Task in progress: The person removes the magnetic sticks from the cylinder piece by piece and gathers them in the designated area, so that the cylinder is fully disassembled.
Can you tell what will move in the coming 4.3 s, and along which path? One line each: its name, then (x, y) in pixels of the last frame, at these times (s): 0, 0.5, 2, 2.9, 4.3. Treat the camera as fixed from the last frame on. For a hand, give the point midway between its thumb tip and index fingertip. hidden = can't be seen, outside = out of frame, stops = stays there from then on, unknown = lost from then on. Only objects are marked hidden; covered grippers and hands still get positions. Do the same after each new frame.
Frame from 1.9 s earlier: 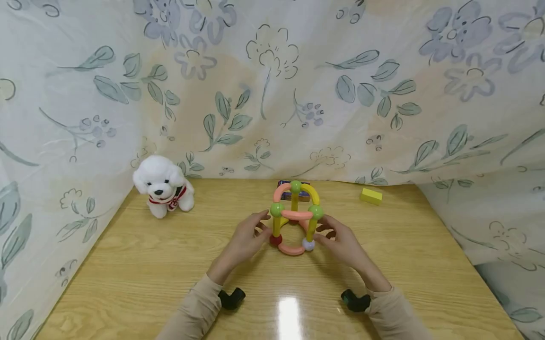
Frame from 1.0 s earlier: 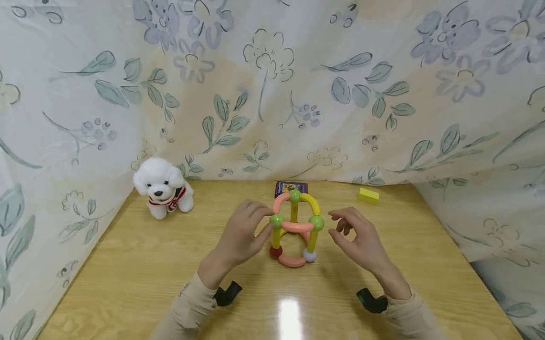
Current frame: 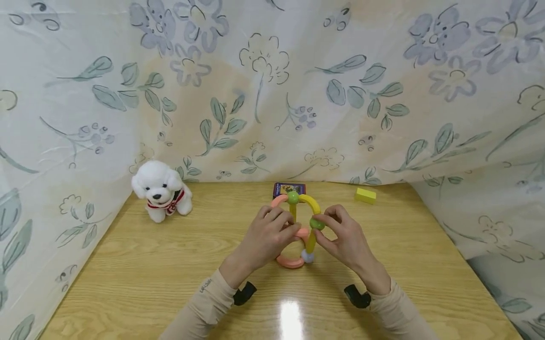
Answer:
pink curved magnetic stick: (302, 232) (303, 236) (350, 245) hidden hidden
pink curved magnetic stick: (278, 199) (278, 201) (275, 202) (276, 202) (293, 232)
green magnetic ball: hidden hidden (273, 222) (276, 223) (311, 237)
yellow straight magnetic stick: hidden hidden (272, 239) (275, 239) (309, 253)
left hand: (300, 232) (299, 236) (275, 221) (268, 231) (290, 236)
right hand: (316, 226) (317, 224) (343, 235) (322, 240) (318, 234)

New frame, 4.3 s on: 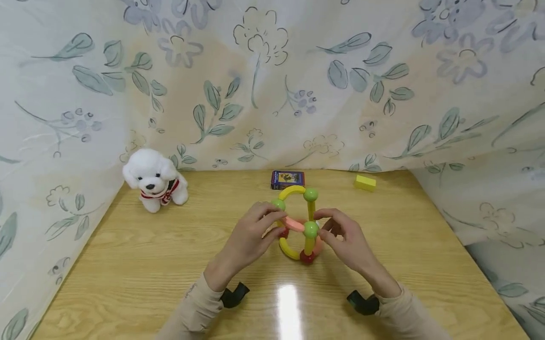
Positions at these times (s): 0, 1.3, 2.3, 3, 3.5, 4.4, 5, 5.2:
pink curved magnetic stick: (293, 224) (291, 223) (289, 222) (287, 221) (287, 220) (303, 222) (294, 201) (295, 201)
green magnetic ball: (311, 229) (309, 229) (333, 196) (329, 197) (340, 202) stops
yellow straight magnetic stick: (309, 245) (307, 247) (307, 245) (305, 245) (309, 244) (321, 228) stops
left hand: (290, 228) (290, 220) (287, 219) (283, 218) (271, 217) (289, 237) stops
right hand: (318, 225) (309, 229) (336, 193) (336, 191) (321, 238) stops

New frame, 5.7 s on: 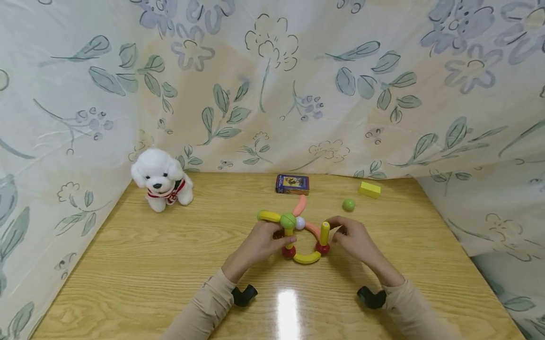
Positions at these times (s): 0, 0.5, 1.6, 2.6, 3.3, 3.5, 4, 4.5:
pink curved magnetic stick: (301, 206) (302, 206) (302, 207) (301, 228) stops
right hand: (332, 228) (290, 209) (283, 217) (288, 212) (297, 208) (299, 209) (300, 209) (317, 200)

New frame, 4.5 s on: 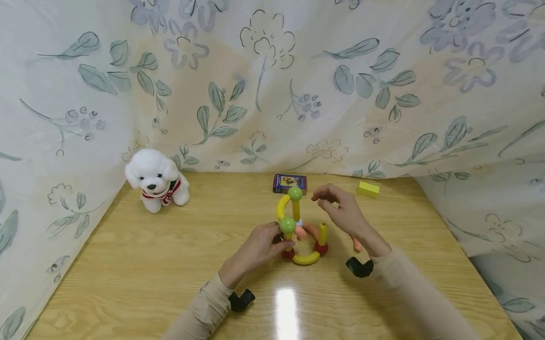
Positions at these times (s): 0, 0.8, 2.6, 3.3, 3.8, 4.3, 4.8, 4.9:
pink curved magnetic stick: (300, 231) (302, 233) (367, 241) stops
left hand: (294, 242) (296, 243) (294, 243) (296, 244) (295, 243) (292, 244) (282, 245) (282, 245)
right hand: (315, 201) (300, 235) unknown

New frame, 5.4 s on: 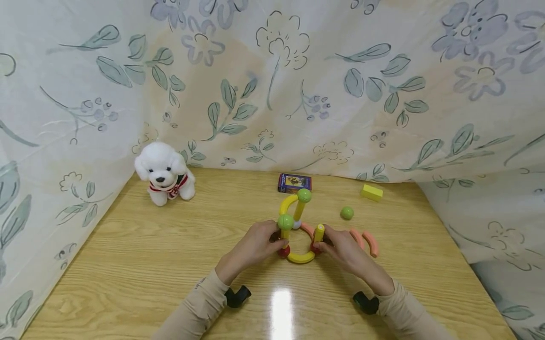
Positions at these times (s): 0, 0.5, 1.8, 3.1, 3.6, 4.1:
magnetic stick-and-ball cylinder structure: (299, 232) (298, 232) (298, 231) (296, 249) stops
yellow straight magnetic stick: (319, 234) (318, 234) (391, 229) stops
left hand: (287, 243) (287, 243) (289, 245) (283, 239) (289, 219) (292, 218)
right hand: (317, 245) (320, 244) (341, 231) (327, 229) (315, 222) (313, 223)

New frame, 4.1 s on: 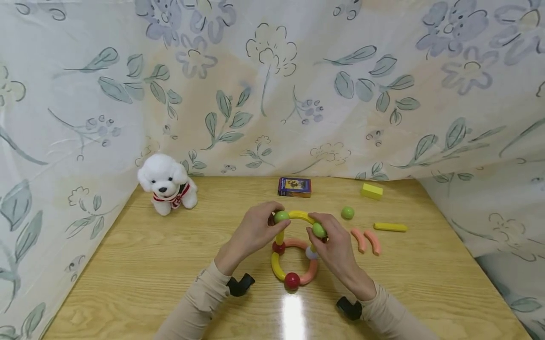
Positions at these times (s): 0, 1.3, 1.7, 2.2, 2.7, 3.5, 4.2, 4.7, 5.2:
left hand: (289, 220) (287, 219) (290, 217) (291, 216) (291, 216) (282, 231) (287, 235) (288, 244) (287, 244)
right hand: (311, 223) (313, 224) (313, 223) (315, 219) (316, 218) (320, 230) (318, 228) (319, 220) (313, 220)

